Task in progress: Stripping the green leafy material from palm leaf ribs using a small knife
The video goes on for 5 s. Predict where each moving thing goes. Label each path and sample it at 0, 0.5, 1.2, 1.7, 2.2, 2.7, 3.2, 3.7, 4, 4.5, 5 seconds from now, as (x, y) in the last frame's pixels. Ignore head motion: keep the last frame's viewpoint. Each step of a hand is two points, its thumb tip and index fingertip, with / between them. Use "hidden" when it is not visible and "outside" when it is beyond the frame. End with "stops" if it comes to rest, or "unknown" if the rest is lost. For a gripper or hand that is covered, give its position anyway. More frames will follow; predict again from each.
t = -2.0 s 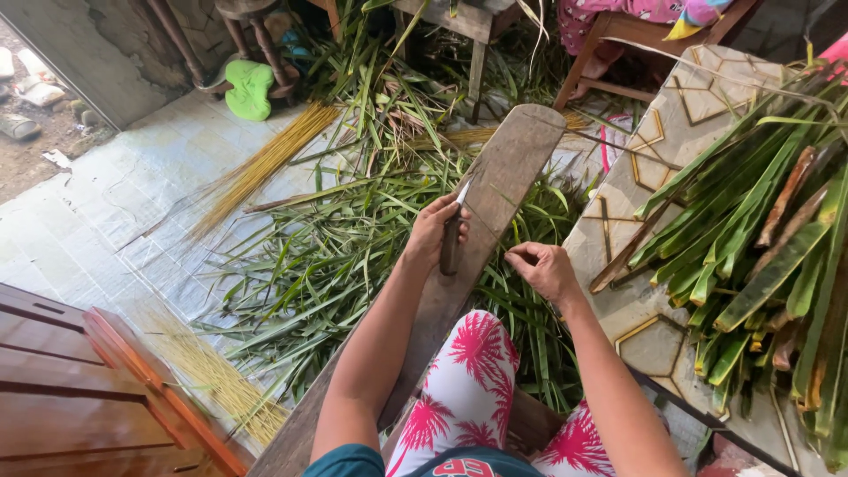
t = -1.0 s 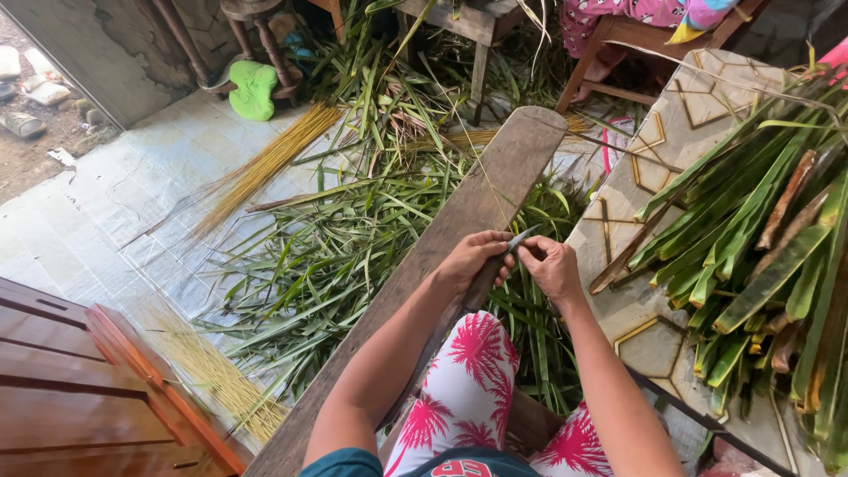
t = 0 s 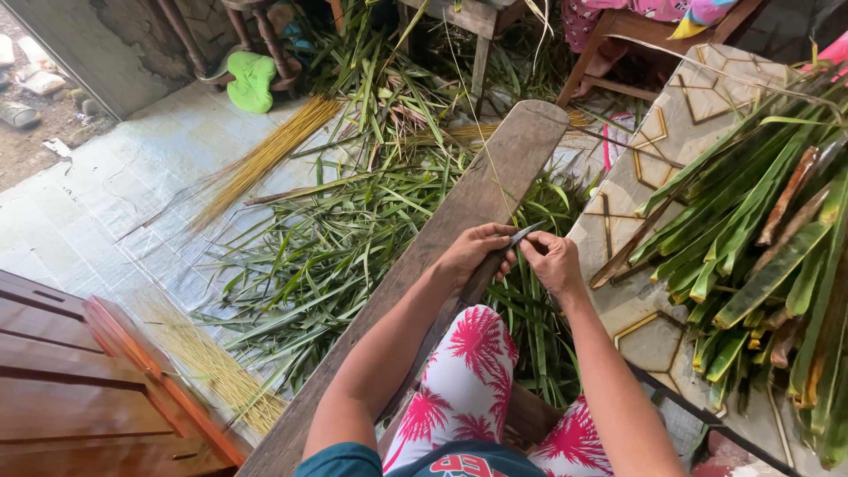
small wooden-handled knife: (498, 257) (498, 257) (498, 258) (499, 257) (496, 254) (489, 253) (451, 225) (426, 221) (483, 254) (467, 243) (430, 215)
thin palm leaf rib: (488, 159) (487, 159) (485, 161) (484, 167) (478, 171) (478, 178) (456, 194) (471, 187) (472, 171) (469, 185) (457, 212)
left hand: (510, 239)/(517, 231) (510, 241)/(516, 232) (511, 241)/(515, 232) (511, 241)/(513, 233) (506, 238)/(510, 232) (503, 235)/(508, 230) (458, 204)/(462, 195) (433, 196)/(436, 183) (497, 236)/(504, 224) (480, 222)/(486, 213) (432, 195)/(434, 185)
right hand: (518, 243)/(521, 245) (521, 243)/(523, 243) (517, 243)/(520, 243) (516, 245)/(519, 244) (514, 243)/(515, 242) (513, 243)/(512, 240) (507, 249)/(506, 245) (510, 248)/(510, 244) (512, 245)/(512, 240) (508, 248)/(509, 243) (505, 254)/(504, 250)

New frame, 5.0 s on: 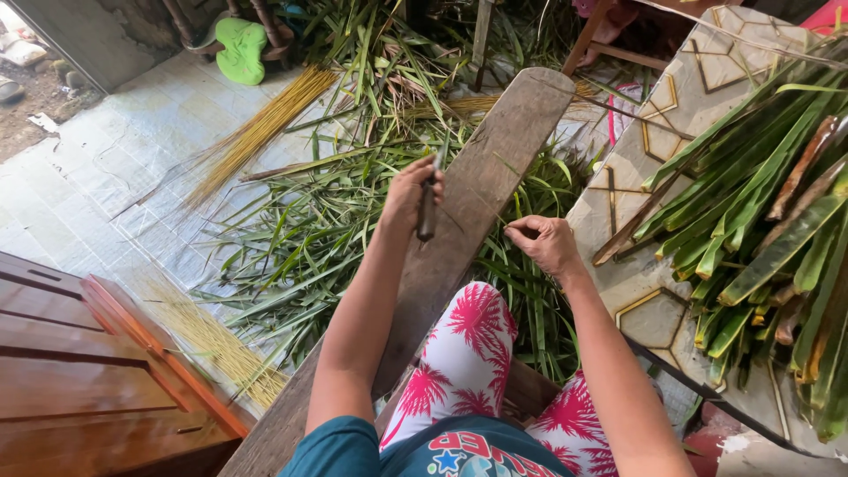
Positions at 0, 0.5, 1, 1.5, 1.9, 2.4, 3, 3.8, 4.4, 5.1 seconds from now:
small wooden-handled knife: (429, 189) (491, 232) (494, 233) (490, 232) (483, 227) (453, 206) (455, 217) (488, 234) (444, 210) (482, 235)
thin palm leaf rib: (457, 186) (489, 146) (486, 151) (482, 155) (471, 154) (466, 174) (472, 157) (474, 156) (460, 183) (469, 163)
left hand: (431, 168)/(433, 157) (504, 212)/(512, 202) (508, 217)/(515, 208) (505, 215)/(511, 207) (496, 208)/(504, 201) (461, 186)/(466, 175) (468, 191)/(474, 181) (502, 217)/(507, 211) (452, 186)/(455, 178) (498, 219)/(505, 209)
right hand: (507, 230)/(506, 225) (516, 221)/(517, 218) (518, 220)/(523, 217) (516, 218)/(517, 220) (513, 221)/(514, 221) (508, 228)/(508, 228) (511, 227)/(511, 226) (514, 227)/(513, 224) (505, 231)/(505, 228) (510, 221)/(511, 217)

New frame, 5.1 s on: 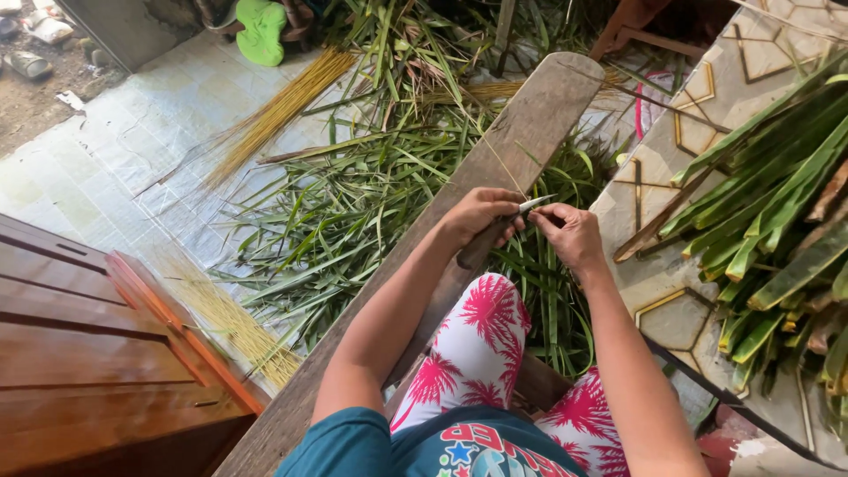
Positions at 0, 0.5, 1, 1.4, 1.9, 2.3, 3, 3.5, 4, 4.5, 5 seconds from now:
small wooden-handled knife: (501, 224) (492, 217) (443, 179) (489, 217) (481, 209) (452, 182) (498, 223) (458, 188) (494, 217) (492, 215) (463, 193)
thin palm leaf rib: (490, 148) (488, 153) (469, 162) (497, 139) (486, 150) (470, 153) (498, 137) (472, 165) (492, 148) (492, 148) (475, 156)
left hand: (518, 207)/(525, 197) (506, 196)/(513, 189) (443, 153)/(445, 146) (505, 201)/(513, 190) (496, 186)/(502, 177) (457, 159)/(462, 148) (516, 206)/(525, 197) (466, 162)/(470, 150) (509, 199)/(515, 190) (505, 197)/(512, 189) (472, 170)/(478, 160)

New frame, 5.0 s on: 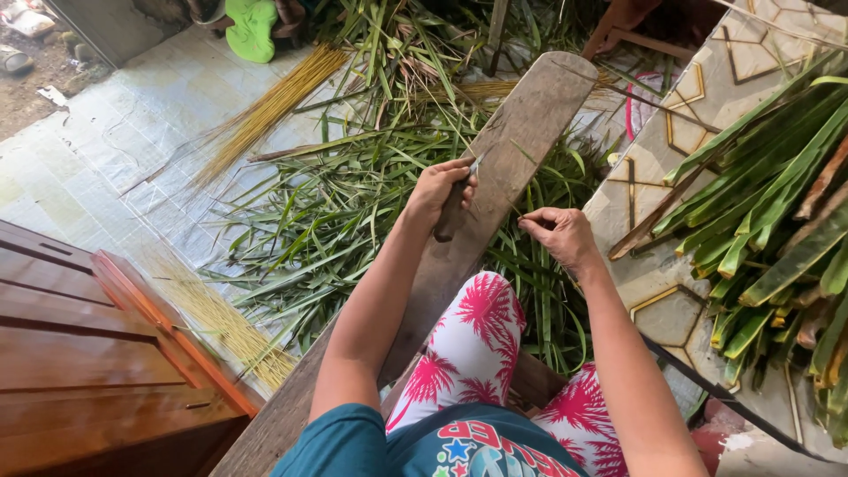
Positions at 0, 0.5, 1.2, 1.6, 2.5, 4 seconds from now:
small wooden-handled knife: (458, 192) (455, 196) (491, 216) (487, 209) (433, 176) (474, 209)
thin palm leaf rib: (470, 155) (488, 137) (493, 145) (488, 141) (468, 157) (483, 146)
left hand: (467, 169)/(473, 158) (467, 168)/(473, 156) (504, 196)/(512, 185) (498, 190)/(506, 181) (428, 154)/(431, 143) (489, 188)/(497, 177)

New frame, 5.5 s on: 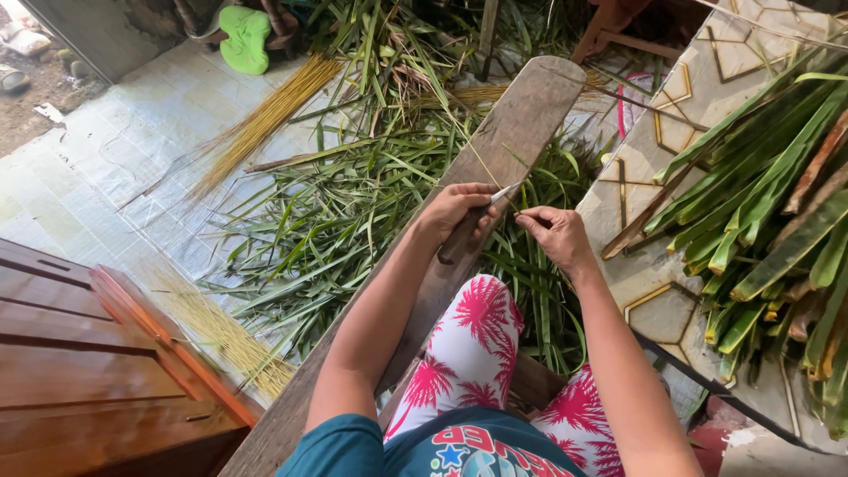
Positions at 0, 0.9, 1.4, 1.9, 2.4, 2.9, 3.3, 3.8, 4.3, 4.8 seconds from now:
small wooden-handled knife: (476, 216) (437, 185) (474, 198) (473, 199) (469, 206) (472, 201) (471, 202) (425, 197) (479, 233) (469, 217)
left hand: (490, 199)/(497, 189) (445, 153)/(443, 160) (504, 195)/(493, 199) (498, 193)/(493, 199) (497, 188)/(489, 197) (497, 189)/(491, 191) (495, 192)/(490, 192) (411, 149)/(417, 152) (501, 200)/(509, 199) (479, 188)/(486, 178)
right hand: (517, 216)/(516, 211) (515, 218)/(513, 214) (514, 218)/(512, 220) (516, 220)/(513, 224) (516, 218)/(514, 226) (517, 220)/(517, 228) (518, 221)/(518, 230) (521, 218)/(520, 223) stops

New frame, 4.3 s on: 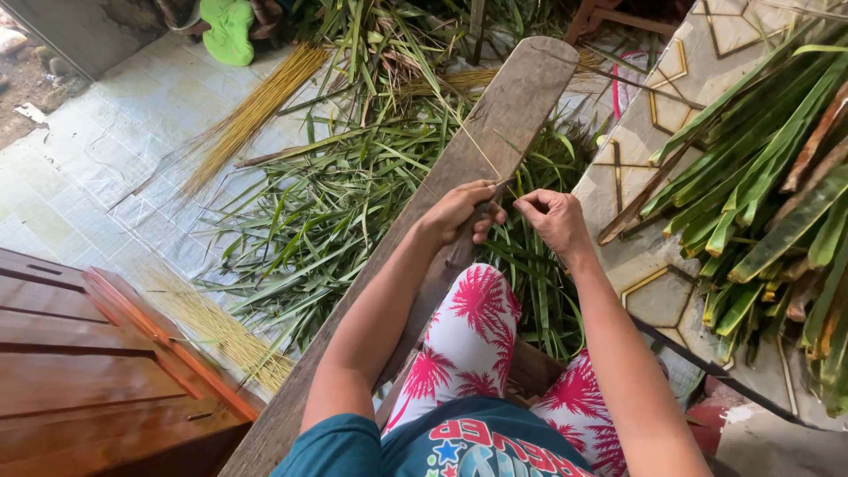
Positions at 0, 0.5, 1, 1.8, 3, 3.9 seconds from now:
small wooden-handled knife: (473, 221) (462, 205) (479, 221) (479, 211) (421, 177) (476, 213)
thin palm leaf rib: (472, 140) (465, 148) (471, 154) (482, 153) (454, 165) (481, 155)
left hand: (494, 187)/(503, 185) (472, 175)/(478, 164) (495, 201)/(501, 194) (500, 193)/(504, 192) (422, 153)/(423, 142) (497, 195)/(502, 188)
right hand: (518, 200)/(515, 203) (515, 208)/(512, 207) (512, 206)/(511, 201) (512, 199)/(510, 200) (503, 212)/(505, 214) (509, 201)/(512, 202)

